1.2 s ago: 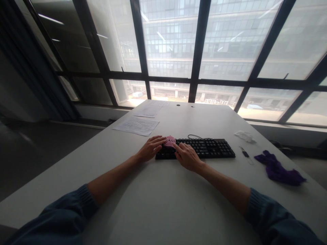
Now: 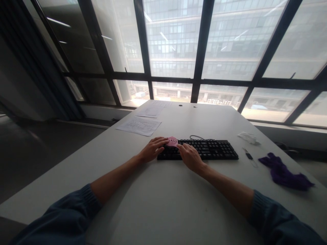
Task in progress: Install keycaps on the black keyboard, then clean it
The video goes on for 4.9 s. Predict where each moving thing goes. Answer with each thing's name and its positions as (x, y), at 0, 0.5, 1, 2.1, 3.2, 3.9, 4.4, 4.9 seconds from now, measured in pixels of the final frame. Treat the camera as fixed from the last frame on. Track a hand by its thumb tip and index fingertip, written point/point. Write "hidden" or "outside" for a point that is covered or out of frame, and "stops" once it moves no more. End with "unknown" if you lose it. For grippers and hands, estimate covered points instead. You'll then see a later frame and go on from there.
pink spiral cleaning brush: (173, 142) (173, 142) (172, 148) (173, 148) (174, 145) (174, 149) (174, 144) (175, 145)
left hand: (164, 148)/(170, 141) (164, 149)/(169, 142) (164, 151)/(169, 147) (164, 152)/(170, 147) (164, 151)/(170, 146) (164, 152)/(170, 149) (164, 151)/(171, 145) (168, 152)/(174, 144)
right hand: (180, 150)/(177, 145) (180, 152)/(176, 147) (175, 163)/(172, 156) (178, 158)/(174, 155) (178, 156)/(174, 151) (178, 160)/(174, 156) (178, 155)/(175, 150) (179, 157)/(174, 151)

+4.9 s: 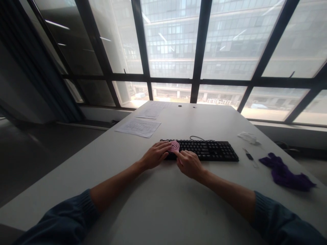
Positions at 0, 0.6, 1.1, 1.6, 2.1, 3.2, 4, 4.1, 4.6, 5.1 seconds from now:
left hand: (168, 154)/(174, 145) (168, 154)/(174, 148) (167, 153)/(173, 149) (168, 154)/(171, 151) (168, 154)/(171, 153) (168, 156)/(175, 149) stops
right hand: (178, 158)/(174, 153) (182, 154)/(177, 148) (180, 152)/(178, 150) (180, 153)/(178, 153) (180, 155)/(178, 156) (181, 156)/(180, 157) (181, 156)/(178, 153) (181, 155)/(178, 153) (182, 155)/(180, 154) (183, 153)/(180, 151)

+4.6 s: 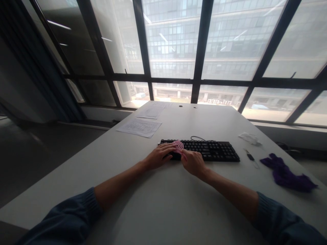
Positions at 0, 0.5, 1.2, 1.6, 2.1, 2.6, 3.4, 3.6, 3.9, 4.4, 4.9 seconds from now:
left hand: (172, 157)/(178, 149) (171, 155)/(177, 148) (171, 155)/(177, 148) (171, 154)/(176, 148) (170, 154)/(175, 148) (170, 154)/(175, 146) (188, 153)/(187, 141) (188, 154)/(187, 141) (186, 156)/(188, 145) stops
right hand: (183, 155)/(181, 154) (184, 153)/(181, 151) (184, 153)/(180, 149) (185, 149)/(182, 146) (185, 148)/(183, 145) (184, 149)/(182, 147) (188, 149)/(185, 147) (188, 149)/(184, 147) (189, 152)/(185, 150) stops

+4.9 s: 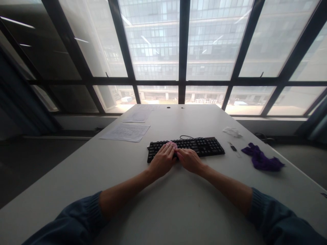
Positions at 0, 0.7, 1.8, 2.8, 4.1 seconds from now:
left hand: (176, 157)/(178, 146) (174, 155)/(177, 149) (169, 156)/(179, 149) (174, 155)/(179, 147) (175, 156)/(179, 147)
right hand: (179, 153)/(175, 152) (179, 155)/(176, 156) (182, 155)/(178, 154) (182, 148)/(179, 147) (182, 153)/(180, 152)

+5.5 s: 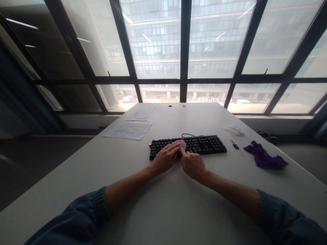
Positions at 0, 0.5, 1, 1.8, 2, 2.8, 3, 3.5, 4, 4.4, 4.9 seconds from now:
pink spiral cleaning brush: (180, 145) (181, 144) (181, 140) (181, 141) (187, 138) (188, 138) (187, 138) (183, 141) (186, 141) (184, 139) (188, 138)
right hand: (183, 157)/(181, 148) (184, 154)/(182, 147) (186, 149)/(184, 143) (186, 148)/(184, 143) (190, 146)/(190, 141) (192, 147)/(190, 140) (190, 148)/(189, 140) (186, 150)/(185, 144) (189, 150)/(188, 145) (188, 147)/(186, 141) (191, 146)/(190, 140)

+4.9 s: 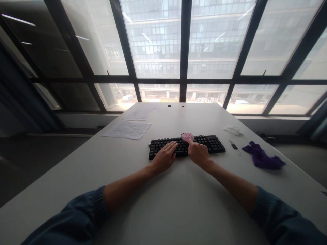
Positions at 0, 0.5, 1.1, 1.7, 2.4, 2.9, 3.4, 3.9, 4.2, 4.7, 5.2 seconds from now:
pink spiral cleaning brush: (188, 137) (184, 137) (184, 138) (187, 138) (184, 148) (186, 145) (186, 146) (191, 144) stops
left hand: (174, 154)/(180, 144) (174, 154)/(179, 144) (174, 154)/(180, 146) (175, 156)/(181, 147) (178, 159)/(185, 147) (178, 159)/(185, 146) (180, 160)/(185, 147) (189, 154)/(195, 145) (190, 152)/(196, 144) (190, 154)/(197, 146) (187, 153)/(195, 144)
right hand: (190, 145)/(189, 140) (189, 145)/(187, 139) (188, 145)/(186, 139) (191, 147)/(188, 140) (191, 158)/(186, 151) (193, 154)/(189, 148) (193, 156)/(188, 149) (195, 153)/(191, 146) (197, 152)/(194, 145) (195, 158)/(195, 146) (194, 157)/(193, 145)

